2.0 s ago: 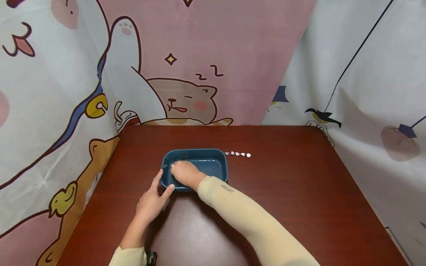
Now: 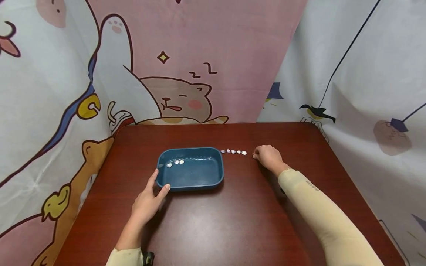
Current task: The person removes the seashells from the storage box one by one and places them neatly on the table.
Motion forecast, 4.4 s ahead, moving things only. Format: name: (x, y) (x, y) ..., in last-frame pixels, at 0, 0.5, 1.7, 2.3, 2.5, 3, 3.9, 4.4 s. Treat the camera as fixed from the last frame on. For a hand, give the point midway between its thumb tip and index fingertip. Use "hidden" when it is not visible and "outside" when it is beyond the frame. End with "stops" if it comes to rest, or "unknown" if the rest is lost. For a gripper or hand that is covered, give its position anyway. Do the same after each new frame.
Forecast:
small white seashell: (169, 165) (169, 165) (169, 165) (169, 165) (169, 165) (204, 159) (261, 150) (255, 153)
right hand: (259, 156) (253, 156) (253, 155) (199, 149) (172, 165) (173, 172) (265, 149) (260, 155)

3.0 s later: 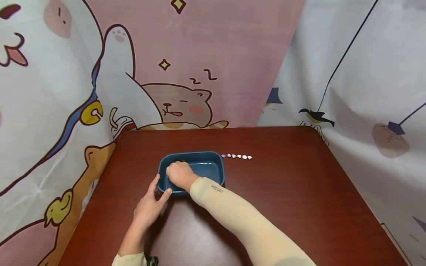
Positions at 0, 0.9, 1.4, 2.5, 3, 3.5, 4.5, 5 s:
small white seashell: (204, 163) (261, 153) (255, 157) hidden (255, 157) stops
right hand: (174, 176) (265, 153) (260, 159) (222, 144) (180, 175) (183, 179) (193, 174) (191, 179)

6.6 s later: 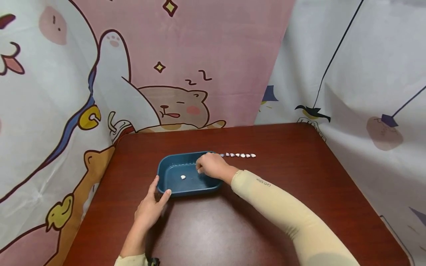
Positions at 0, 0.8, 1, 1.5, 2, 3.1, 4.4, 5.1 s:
small white seashell: (198, 171) (272, 151) (267, 154) (258, 156) stops
right hand: (203, 170) (276, 150) (271, 154) (262, 157) (263, 157) (176, 173) (175, 182) (202, 189)

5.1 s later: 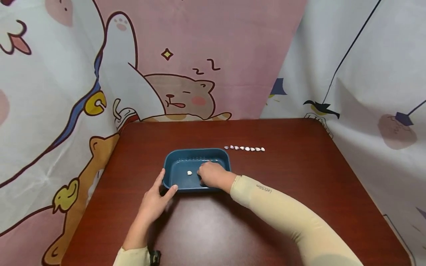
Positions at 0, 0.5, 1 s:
right hand: (206, 181) (201, 179) (192, 177)

